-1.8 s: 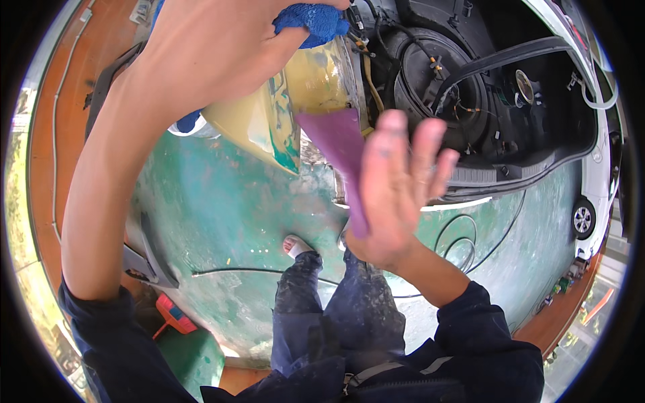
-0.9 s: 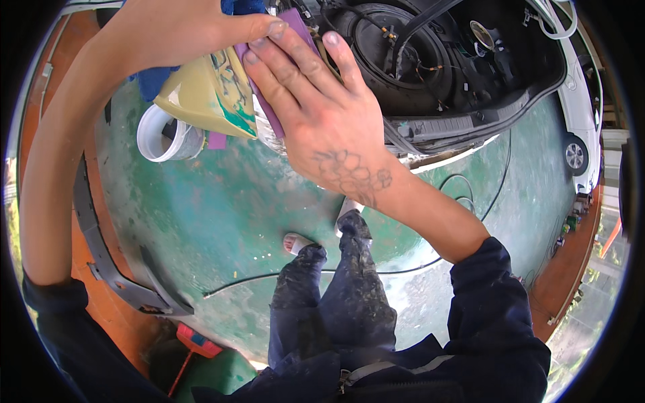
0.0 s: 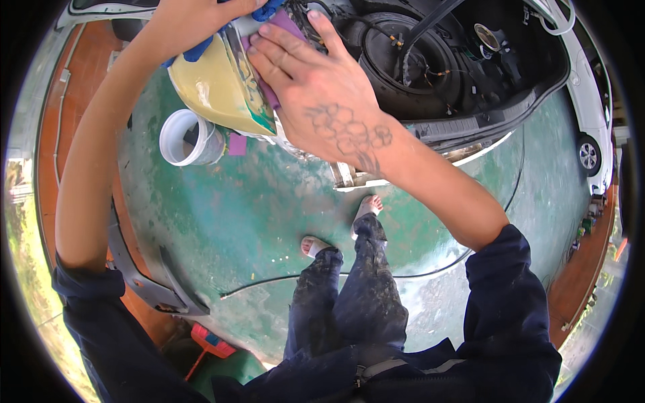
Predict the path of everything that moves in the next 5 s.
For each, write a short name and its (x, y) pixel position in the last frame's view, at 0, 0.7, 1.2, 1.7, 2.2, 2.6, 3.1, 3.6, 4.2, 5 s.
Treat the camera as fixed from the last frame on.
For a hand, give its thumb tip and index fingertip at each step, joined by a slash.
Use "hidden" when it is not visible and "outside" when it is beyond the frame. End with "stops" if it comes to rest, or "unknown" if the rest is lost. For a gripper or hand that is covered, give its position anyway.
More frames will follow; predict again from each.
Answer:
purple sandpaper sheet: (274, 52) (290, 74) (289, 57) (304, 61) (307, 54) (312, 54) (315, 62) (315, 96) (361, 91) (321, 45)
blue microfiber cloth: (227, 20) outside outside outside stops
left hand: (253, 16)/outside (266, 8)/outside outside (251, 267)/(233, 247) (291, 313)/(294, 312) (268, 279)/(264, 269) (346, 148)/(325, 133) (356, 162)/(323, 157) (348, 111)/(343, 91) (348, 111)/(313, 118)
right hand: (283, 96)/(264, 62) (291, 116)/(275, 72) (293, 88)/(281, 48) (306, 95)/(291, 53) (309, 94)/(289, 50) (322, 82)/(293, 52) (349, 71)/(301, 76) (348, 99)/(309, 105) (427, 99)/(375, 122) (345, 15)/(305, 64)

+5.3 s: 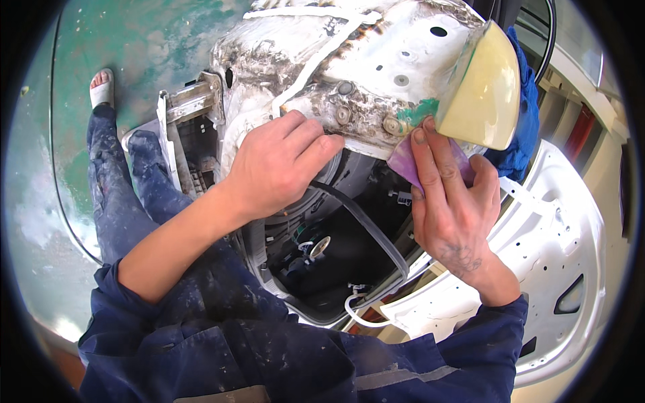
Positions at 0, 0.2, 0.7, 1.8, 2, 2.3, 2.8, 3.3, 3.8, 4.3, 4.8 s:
purple sandpaper sheet: (427, 161) (415, 147) (402, 144) (437, 227) (418, 239) (411, 245) (389, 164) (382, 134) (382, 148) (368, 156) (363, 160)
left hand: (322, 155)/(334, 142) (311, 153)/(331, 138) (313, 160)/(330, 146) (374, 131)/(385, 118) (384, 103)/(376, 88) (375, 137)/(388, 109) (347, 121)/(356, 98) (291, 125)/(296, 101) (290, 123)/(297, 109) (265, 129)/(272, 117) (278, 116)/(299, 86)
right hand: (432, 190)/(424, 137) (425, 179)/(414, 122) (404, 184)/(390, 124) (438, 248)/(432, 201) (418, 262)/(411, 216) (417, 261)/(400, 225) (395, 189)/(393, 149) (402, 175)/(391, 120) (391, 178)/(380, 133) (379, 183)/(380, 149) (377, 184)/(378, 150)

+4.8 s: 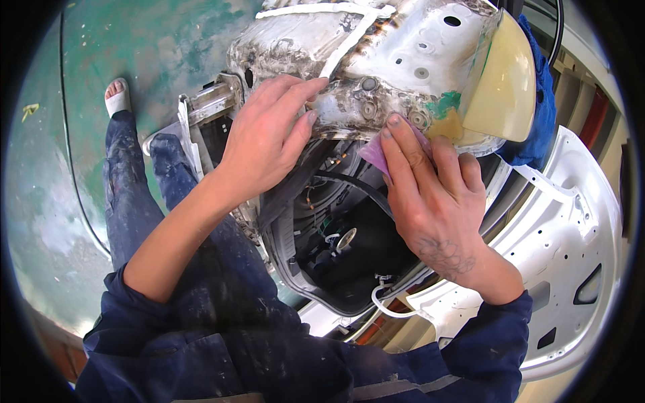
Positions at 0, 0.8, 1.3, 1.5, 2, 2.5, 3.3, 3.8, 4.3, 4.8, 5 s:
purple sandpaper sheet: (389, 151) (336, 100) (338, 134) (327, 119) (280, 217) (228, 193) (425, 72) (370, 76) (333, 44) (370, 51) (392, 67)
blue microfiber cloth: (539, 109) (539, 109) (539, 109) (539, 109) (539, 109) (483, 67) (477, 111) (493, 113) (490, 119) (506, 121) (497, 137)
left hand: (304, 111)/(322, 82) (254, 126)/(266, 101) (270, 131)/(287, 110) (287, 132)/(289, 103) (394, 193)/(398, 124) (501, 139)/(512, 127) (502, 149)/(481, 160) (526, 92)/(505, 160) (538, 105)/(512, 168) (560, 115)/(527, 175) (554, 125)/(515, 190)
right hand: (403, 174)/(403, 142) (360, 132)/(363, 91) (359, 152)/(363, 117) (334, 144)/(335, 106) (258, 192)/(310, 153) (207, 183)/(275, 164) (424, 47)/(442, 96) (376, 50)/(381, 94) (344, 19)/(338, 68) (378, 21)/(378, 81) (408, 44)/(386, 96)

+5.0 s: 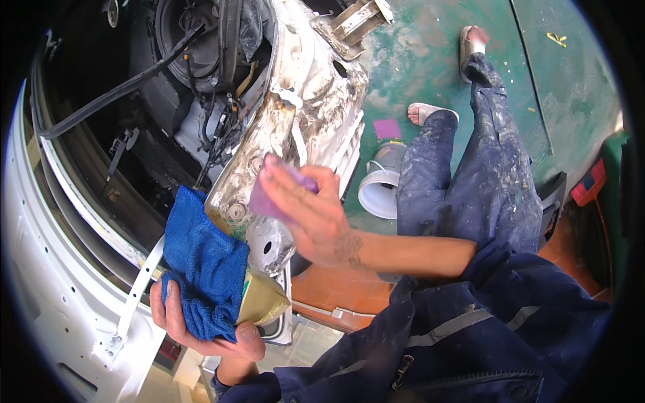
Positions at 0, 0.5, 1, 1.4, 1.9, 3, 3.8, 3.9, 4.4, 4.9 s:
purple sandpaper sheet: (276, 191) (257, 154) (262, 167) (257, 120) (248, 114) (292, 78) (270, 81) (271, 112) (271, 117) (274, 127)
blue microfiber cloth: (202, 266) (163, 230) (165, 226) (160, 226) (161, 226) (166, 223) (164, 230) stops
left hand: (244, 328)/(160, 285) (177, 293)/(116, 243) (177, 290)/(118, 243) (178, 294)/(112, 250) (176, 291)/(115, 247) (187, 303)/(108, 254) (191, 299)/(120, 258) (202, 302)/(123, 256) (185, 302)/(117, 266) (182, 302)/(123, 268)
right hand: (284, 210)/(261, 178) (269, 174)/(249, 120) (266, 196)/(254, 147) (261, 148)/(257, 91) (260, 147)/(253, 106) (283, 85)/(284, 96) (263, 93)/(279, 101) (263, 98)/(278, 107) (261, 115)/(277, 130) (258, 132)/(277, 148)

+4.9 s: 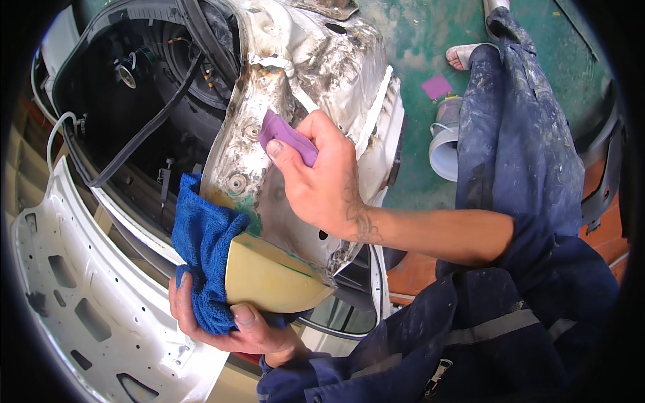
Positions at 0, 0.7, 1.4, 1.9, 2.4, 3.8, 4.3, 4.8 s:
purple sandpaper sheet: (285, 138) (280, 134) (308, 107) (293, 139) (291, 131) (290, 148) (290, 126) (251, 201)
left hand: (226, 300)/(180, 280) (207, 311)/(193, 282) (216, 312)/(195, 283) (220, 307)/(202, 295) (232, 311)/(210, 296) (219, 312)/(201, 295) (205, 315)/(196, 292) (222, 277)/(215, 277)
right hand: (271, 147)/(293, 157) (273, 152)/(287, 148) (294, 114)/(306, 124) (276, 124)/(296, 125) (272, 112)/(296, 121) (273, 129)/(293, 135) (277, 133)/(293, 135) (245, 200)/(259, 197)

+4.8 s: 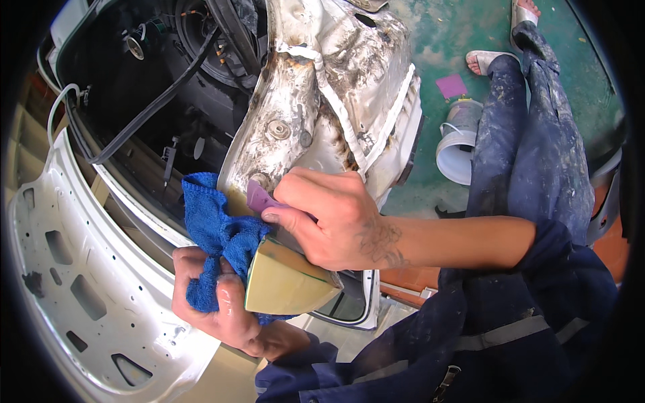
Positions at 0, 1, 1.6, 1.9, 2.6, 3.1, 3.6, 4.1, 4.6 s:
purple sandpaper sheet: (266, 200) (246, 211) (315, 175) (298, 198) (272, 227) (281, 200) (268, 237) (264, 235) (301, 230)
blue microfiber cloth: (218, 236) (235, 278) (244, 268) (247, 261) (249, 263) (251, 264) (249, 267) (249, 263) (250, 259)
left hand: (230, 276)/(221, 275) (259, 284)/(233, 266) (257, 277)/(243, 280) (260, 276)/(245, 280) (257, 279)/(243, 288) (259, 279)/(245, 285) (261, 275)/(245, 282) (261, 275)/(247, 281) (268, 284)/(252, 272)
right hand: (259, 198)/(275, 197) (264, 206)/(274, 204) (340, 190)/(295, 204) (327, 206)/(270, 219) (323, 213)/(280, 219) (307, 202)/(281, 203) (300, 214)/(283, 221) (306, 212)/(284, 208) (333, 223)/(309, 223)

